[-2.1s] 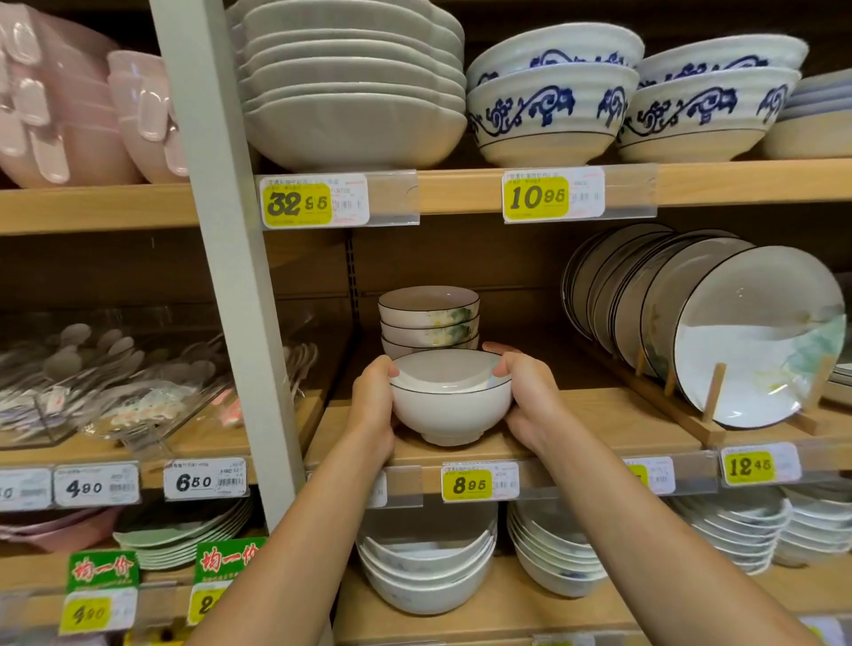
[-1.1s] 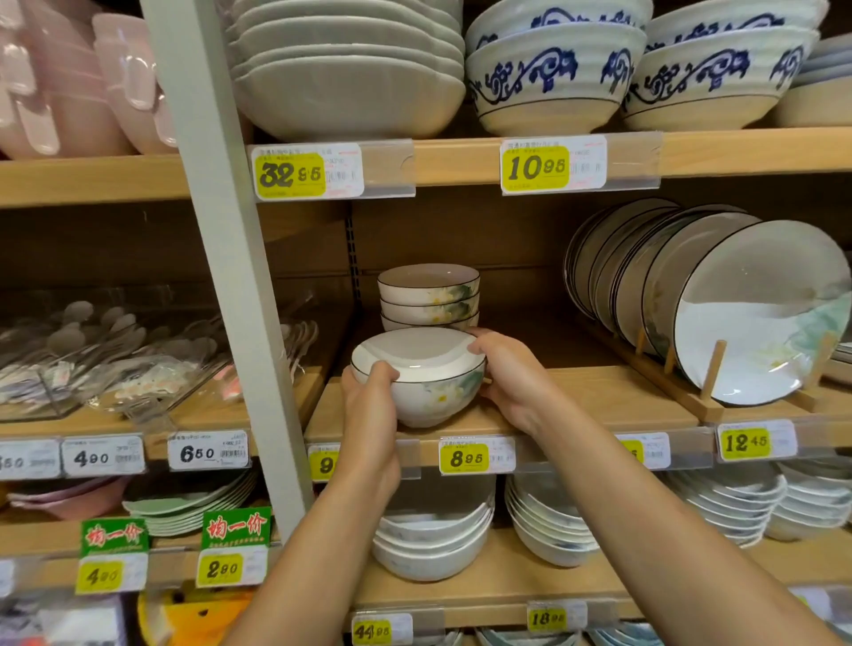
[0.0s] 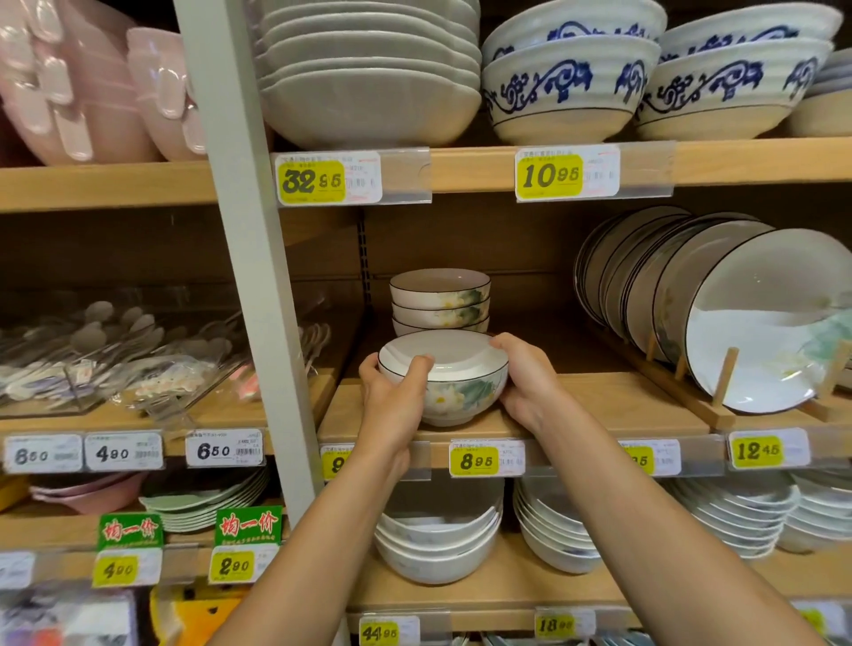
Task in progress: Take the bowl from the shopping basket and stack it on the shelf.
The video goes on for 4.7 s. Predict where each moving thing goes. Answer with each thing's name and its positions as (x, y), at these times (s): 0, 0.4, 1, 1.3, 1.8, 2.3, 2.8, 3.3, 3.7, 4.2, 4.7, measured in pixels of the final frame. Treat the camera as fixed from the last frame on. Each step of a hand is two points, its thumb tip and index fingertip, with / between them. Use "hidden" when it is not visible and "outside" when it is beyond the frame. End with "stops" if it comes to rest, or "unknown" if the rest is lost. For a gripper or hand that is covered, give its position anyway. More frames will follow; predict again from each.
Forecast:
left hand: (429, 354)/(379, 343) (410, 358)/(408, 344) (350, 456)/(386, 439) (194, 642)/(281, 623) outside outside outside outside outside outside outside
right hand: (484, 349)/(472, 346) (501, 333)/(482, 342) (549, 371)/(531, 352) (484, 480)/(447, 493) outside outside outside outside outside outside outside

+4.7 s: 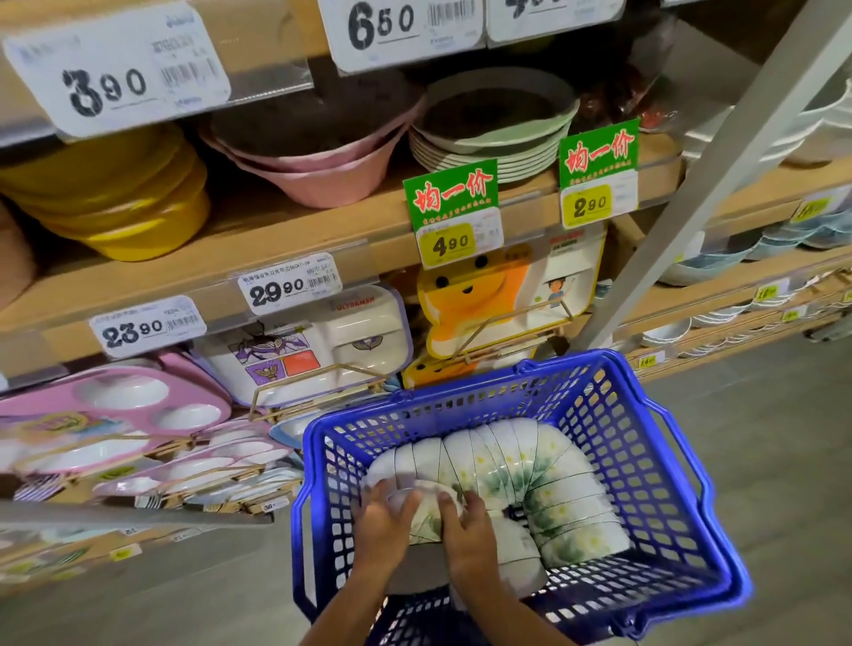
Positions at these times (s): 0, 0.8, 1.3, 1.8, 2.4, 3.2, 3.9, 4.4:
white floral bowl: (425, 535) (433, 504) (496, 441) (594, 480) hidden hidden hidden hidden
left hand: (413, 491)/(396, 481) (421, 466)/(397, 471) (420, 401)/(438, 392) (467, 358)/(528, 365) outside unknown
right hand: (440, 497)/(457, 494) (459, 468)/(447, 486) (543, 392)/(504, 407) (719, 349)/(642, 315) unknown

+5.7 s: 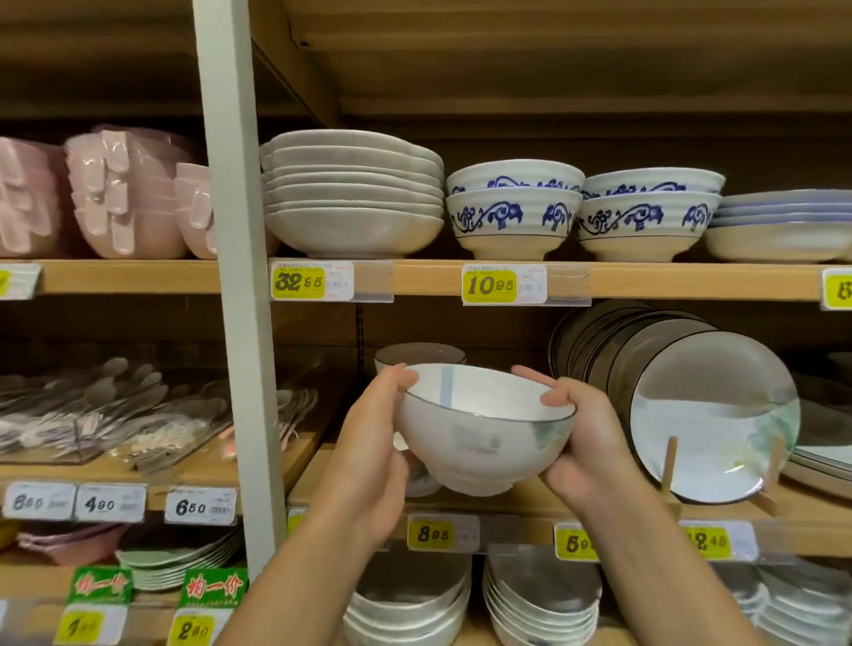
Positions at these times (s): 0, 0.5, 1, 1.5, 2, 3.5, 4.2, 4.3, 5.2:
white floral bowl: (483, 428) (465, 436) (462, 433) (452, 392) (414, 397) (413, 423) (422, 417) stops
left hand: (413, 373)/(437, 370) (394, 392)/(422, 378) (397, 393)/(404, 371) (416, 428)/(386, 325) (405, 429)/(380, 362) (402, 449)/(356, 398) outside outside unknown
right hand: (533, 405)/(505, 370) (524, 369)/(497, 375) (522, 400)/(500, 377) (534, 350)/(493, 363) (458, 359)/(449, 364) (466, 383)/(448, 392) (435, 639)/(404, 627) outside outside

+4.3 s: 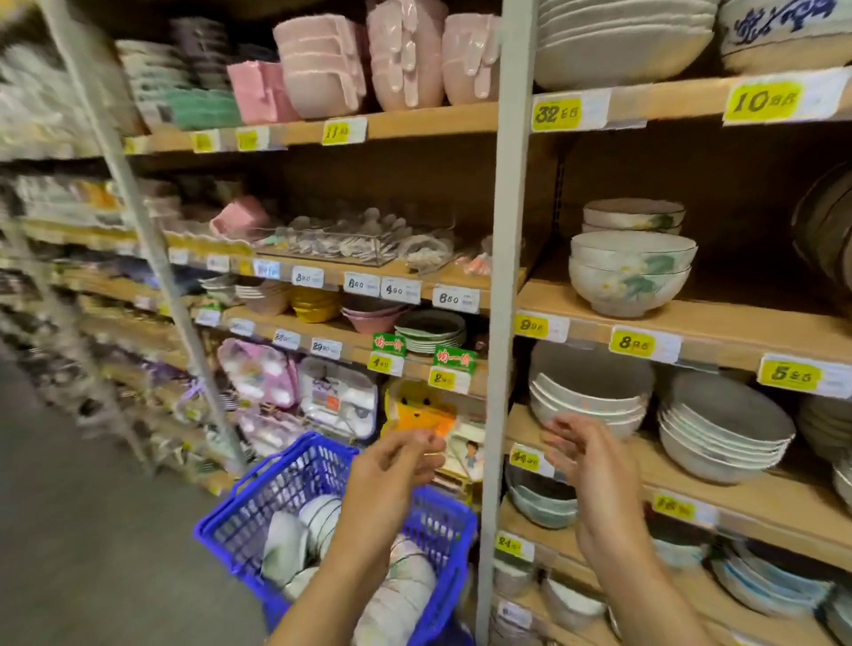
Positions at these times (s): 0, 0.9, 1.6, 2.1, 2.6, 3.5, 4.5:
white floral bowl: (284, 547) (284, 547) (273, 564) (276, 578) (300, 548) (333, 442) (661, 492)
left hand: (422, 438)/(440, 440) (119, 537)/(131, 541) (259, 509)/(265, 520) (269, 524)/(274, 540) (284, 509)/(291, 527) (292, 392)/(305, 389) (585, 412)/(631, 415)
right hand: (573, 429)/(554, 419) (269, 534)/(256, 537) (283, 528)/(294, 530) (261, 541)/(295, 527) (289, 488)/(317, 490) (322, 417)/(335, 423) (733, 503)/(716, 471)

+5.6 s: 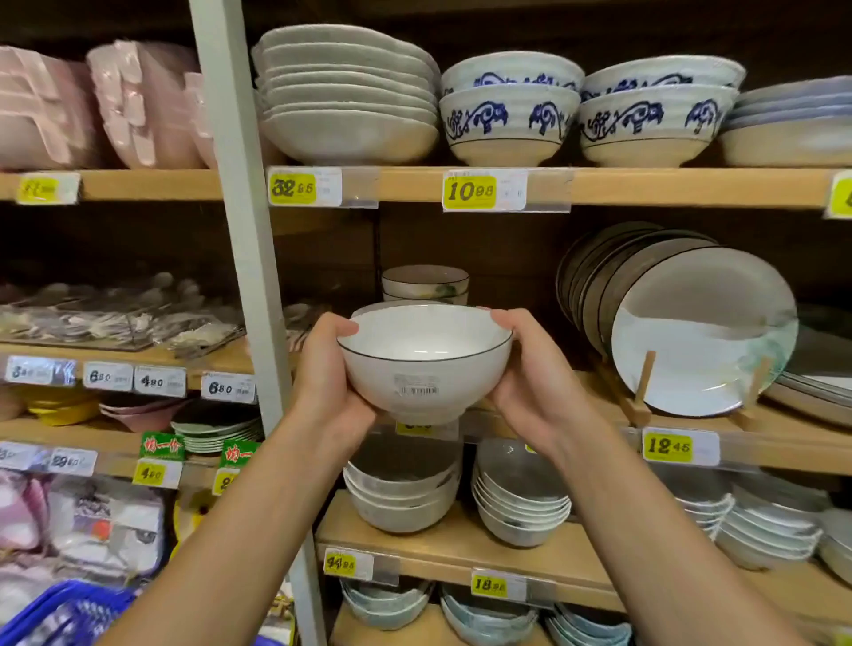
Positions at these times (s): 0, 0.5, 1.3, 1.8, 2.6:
white floral bowl: (426, 362) (427, 352) (381, 322) (393, 277) (403, 304)
left hand: (365, 326)/(380, 307) (359, 290)/(395, 302) (343, 320)/(324, 263) (351, 283)/(350, 241) (374, 289)/(373, 294)
right hand: (487, 317)/(459, 312) (481, 307)/(437, 293) (438, 277)/(424, 276) (400, 300)/(453, 249) (401, 321)/(437, 292)

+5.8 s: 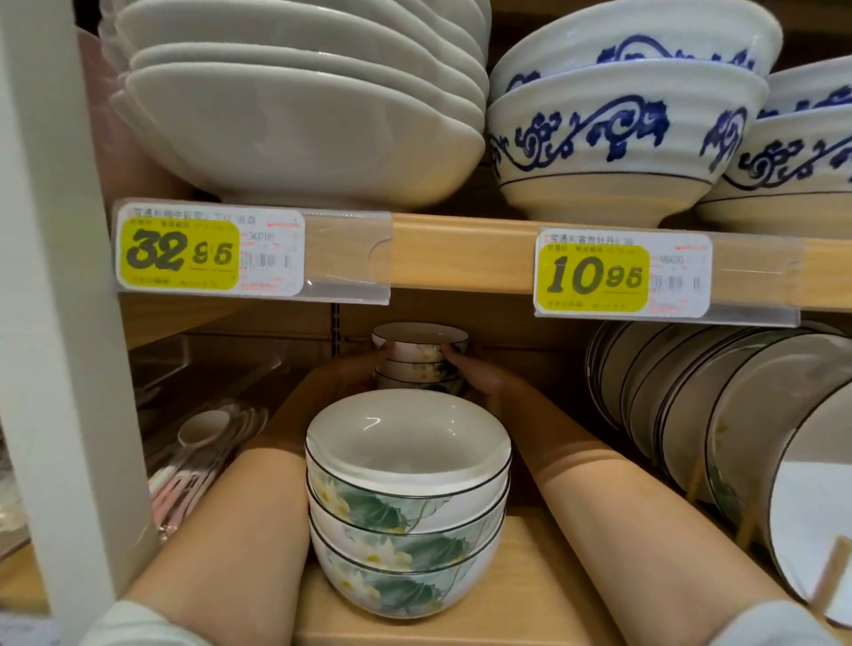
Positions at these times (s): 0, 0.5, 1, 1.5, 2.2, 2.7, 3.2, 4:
white floral bowl: (405, 583) (405, 583) (411, 569) (425, 516) (427, 457) (426, 461) (426, 468) (426, 468)
white floral bowl: (407, 543) (407, 543) (414, 528) (426, 476) (426, 421) (429, 426) (416, 435) (416, 435)
white floral bowl: (407, 466) (407, 466) (408, 450) (424, 418) (426, 381) (428, 384) (408, 405) (408, 405)
left hand: (392, 340)/(387, 342) (362, 354)/(377, 361) (333, 454)/(357, 432) (380, 415)/(352, 411) (376, 368)/(411, 384) (360, 374)/(385, 379) outside unknown
right hand: (438, 342)/(448, 342) (458, 337)/(442, 350) (469, 467)/(489, 425) (470, 413)/(475, 411) (476, 367)/(450, 378) (499, 376)/(476, 376) (636, 635)/(585, 592) unknown

